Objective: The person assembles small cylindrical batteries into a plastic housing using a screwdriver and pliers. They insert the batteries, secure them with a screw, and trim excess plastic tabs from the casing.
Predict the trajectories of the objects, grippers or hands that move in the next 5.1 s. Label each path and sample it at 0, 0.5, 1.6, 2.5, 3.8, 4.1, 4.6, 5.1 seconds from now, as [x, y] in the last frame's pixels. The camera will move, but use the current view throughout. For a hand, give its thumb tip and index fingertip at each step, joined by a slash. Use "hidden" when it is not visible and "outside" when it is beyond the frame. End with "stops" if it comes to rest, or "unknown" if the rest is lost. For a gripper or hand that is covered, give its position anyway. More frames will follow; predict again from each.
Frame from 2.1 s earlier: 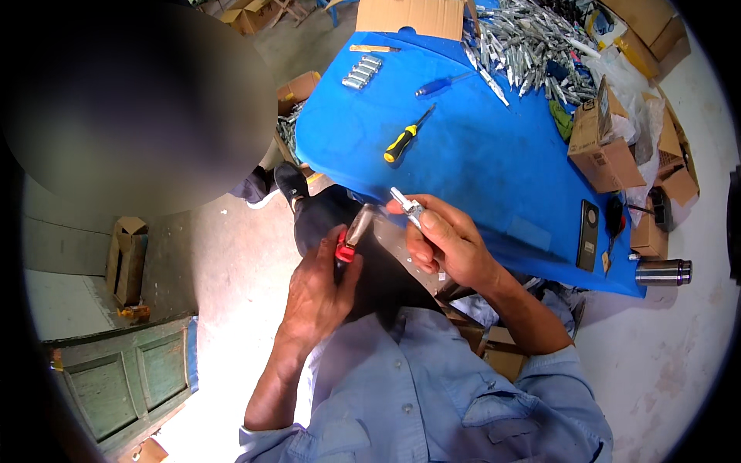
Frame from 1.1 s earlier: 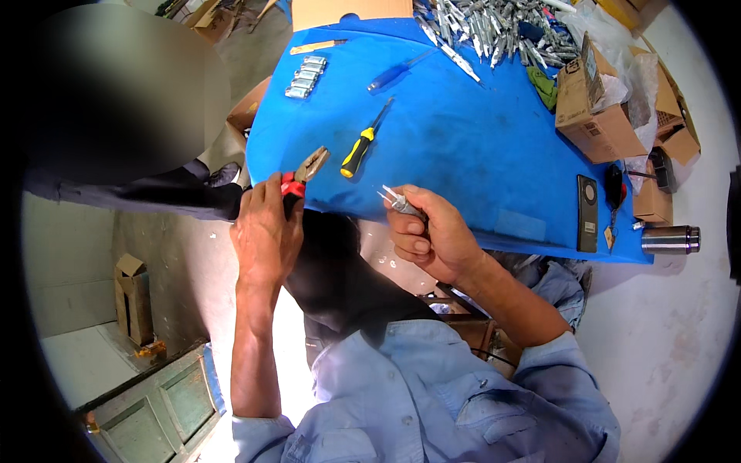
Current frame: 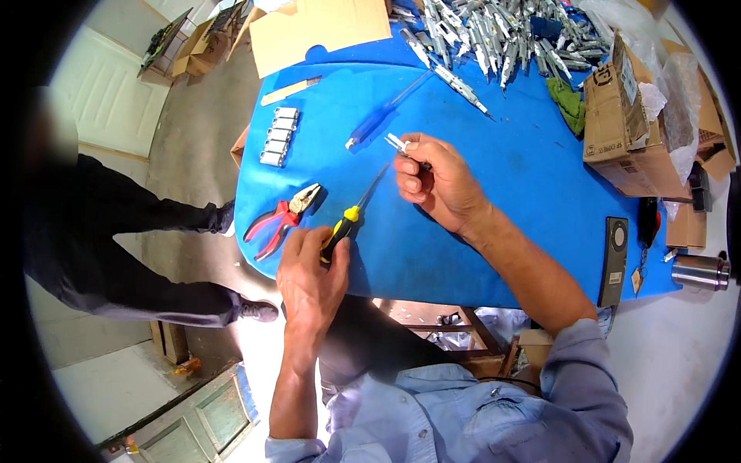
blue-handled screwdriver: [383, 113] [383, 113] [374, 228] [390, 221] [382, 222] stops
yellow and black screwdriver: [348, 220] [354, 204] [367, 201] stops
small metal cylinder with white plastic tabs: [406, 149] [443, 129] [437, 134] [440, 134] [426, 127] [424, 125] [423, 124] [422, 137]
left hand: [343, 243]/[326, 235] [343, 227]/[329, 215] [364, 255]/[354, 226] [386, 244]/[370, 216] [374, 249]/[362, 220] stops
right hand: [410, 145]/[403, 148] [444, 118]/[445, 136] [440, 121]/[443, 145] [442, 124]/[441, 139] [434, 127]/[418, 127] [429, 125]/[415, 125] [423, 131]/[412, 122] [431, 124]/[414, 125]

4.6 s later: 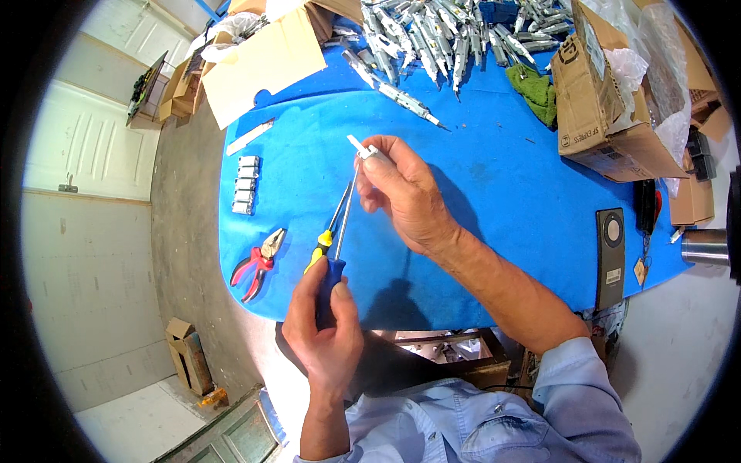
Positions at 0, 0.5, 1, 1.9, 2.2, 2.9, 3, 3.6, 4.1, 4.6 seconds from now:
blue-handled screwdriver: [337, 262] [338, 262] [295, 204] [295, 216] [287, 223] [282, 235] [286, 238] [295, 250] [282, 255] [308, 309]
small metal cylinder with white plastic tabs: [368, 154] [370, 167] [343, 213] [339, 236] [342, 237] [345, 244] [346, 240] [346, 237] [350, 219] [353, 215]
left hand: [336, 287]/[319, 264] [337, 288]/[320, 263] [314, 223]/[301, 216] [311, 231]/[315, 234] [309, 231]/[317, 247] [305, 239]/[322, 254] [308, 240]/[325, 252] [324, 249]/[326, 258] [305, 257]/[305, 254] [313, 323]/[299, 303]
right hand: [368, 162]/[358, 153] [376, 152]/[361, 156] [347, 199]/[337, 204] [338, 246]/[333, 225] [338, 251]/[338, 223] [338, 255]/[338, 228] [339, 251]/[340, 225] [336, 244]/[344, 227] [337, 232]/[344, 213] [339, 223]/[345, 201]

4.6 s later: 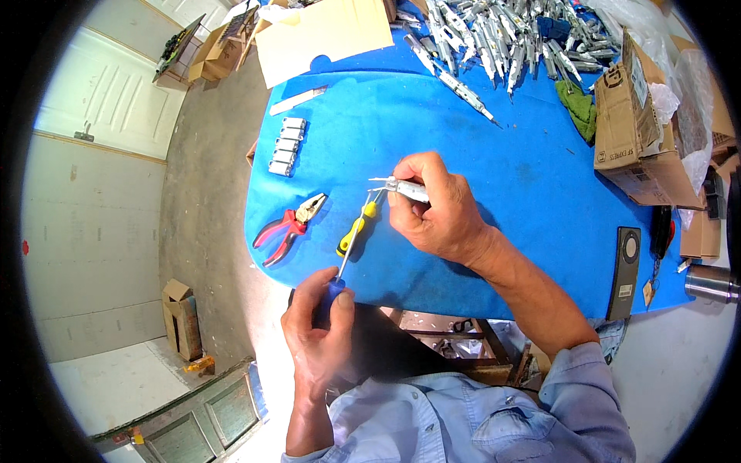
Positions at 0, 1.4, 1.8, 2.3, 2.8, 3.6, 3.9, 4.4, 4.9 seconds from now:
small metal cylinder with white plastic tabs: [406, 189] [401, 186] [398, 191] [399, 195] [397, 199] [390, 196] [389, 197] [380, 192] [384, 186]
left hand: [342, 295]/[329, 273] [338, 291]/[329, 262] [328, 292]/[325, 263] [324, 294]/[324, 268] [332, 294]/[330, 268] [334, 301]/[324, 281] [342, 299]/[330, 277] [343, 295]/[330, 273] [349, 287]/[345, 270]
right hand: [390, 195]/[402, 173] [387, 194]/[394, 173] [387, 197]/[395, 176] [386, 202]/[397, 177] [387, 206]/[394, 188] [384, 208]/[382, 179] [380, 210]/[383, 181] [380, 208]/[383, 182] [384, 201]/[388, 181]

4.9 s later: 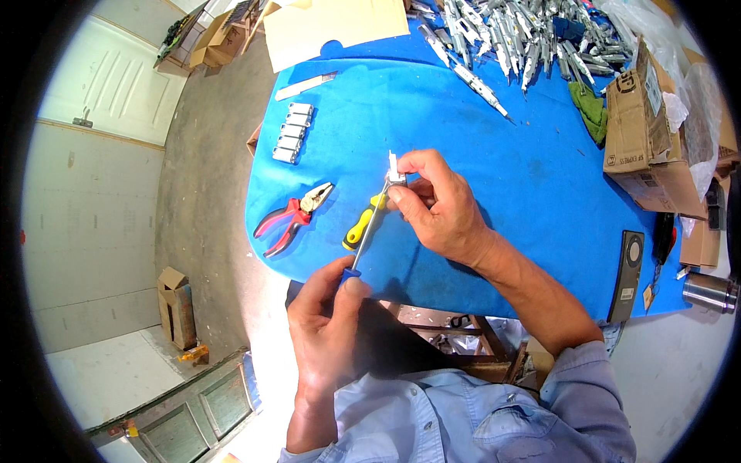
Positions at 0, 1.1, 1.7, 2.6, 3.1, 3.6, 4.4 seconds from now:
blue-handled screwdriver: [352, 271] [359, 252] [361, 257] [362, 259] [350, 243] [360, 204] [339, 254]
small metal cylinder with white plastic tabs: [396, 177] [402, 172] [405, 167] [404, 174] [411, 174] [411, 186] [412, 191]
left hand: [356, 281]/[351, 262] [367, 263]/[354, 243] [366, 269]/[353, 249] [369, 272]/[356, 251] [357, 256]/[343, 234] [368, 216]/[355, 198] [348, 272]/[330, 244]
right hand: [395, 193]/[400, 172] [399, 183]/[404, 166] [404, 178]/[399, 158] [403, 170]/[399, 161] [421, 157]/[400, 153] [420, 167]/[401, 161] [418, 180]/[405, 174]

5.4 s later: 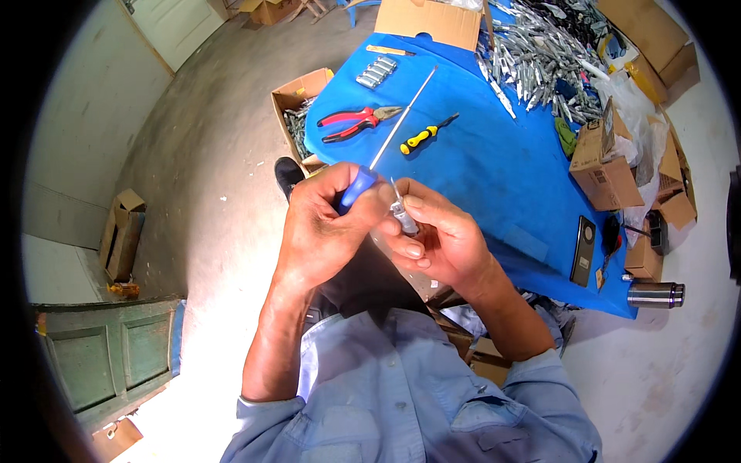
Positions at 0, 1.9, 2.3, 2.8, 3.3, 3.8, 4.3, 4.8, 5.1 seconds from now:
blue-handled screwdriver: [369, 170] [337, 176] [328, 181] [317, 184] [317, 192] [292, 248] [308, 257] [316, 250] [316, 253]
small metal cylinder with white plastic tabs: [403, 216] [374, 214] [368, 215] [359, 211] [373, 211] [404, 190] [401, 195] [397, 199] [398, 204]
left hand: [384, 194]/[383, 203] [354, 200]/[354, 204] [351, 198]/[348, 206] [342, 200]/[338, 211] [339, 207]/[337, 221] [299, 255]/[298, 241] [310, 268]/[310, 249] [303, 273]/[308, 249] [292, 278]/[307, 249]
right hand: [414, 195]/[394, 207] [379, 196]/[370, 207] [373, 201]/[367, 210] [371, 196]/[360, 206] [364, 218]/[359, 210] [387, 198]/[387, 189] [387, 201]/[390, 190] [385, 206]/[391, 198] [388, 215]/[386, 212]

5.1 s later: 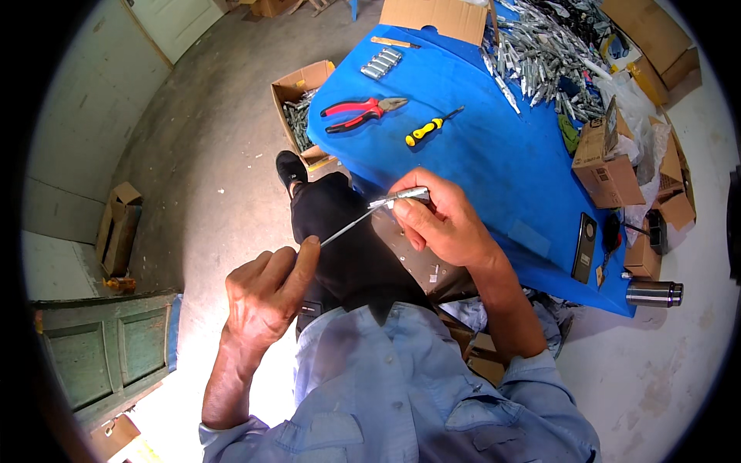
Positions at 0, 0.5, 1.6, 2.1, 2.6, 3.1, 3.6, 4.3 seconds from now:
red and black pliers: [368, 109] [368, 109] [368, 109] [368, 109] [361, 113] [334, 110] [435, 126] [416, 165]
blue-handled screwdriver: [322, 244] [317, 211] [416, 112] [409, 115] stops
small metal cylinder with white plastic tabs: [406, 196] [442, 170] [470, 126] [477, 126] [478, 125] [479, 122] [471, 125] [468, 129]
left hand: [295, 271]/[313, 240] [319, 223]/[317, 201] [424, 140]/[419, 131] [415, 151]/[408, 142] [344, 130]/[339, 98] [326, 118]/[323, 125] [429, 140]/[448, 142] [428, 188]/[426, 171]
right hand: [397, 206]/[394, 204] [436, 172]/[431, 174] [480, 124]/[466, 125] [480, 126]/[466, 121] [486, 125]/[469, 120] [485, 124]/[471, 115] [477, 129]/[462, 119] [466, 141]/[461, 123]

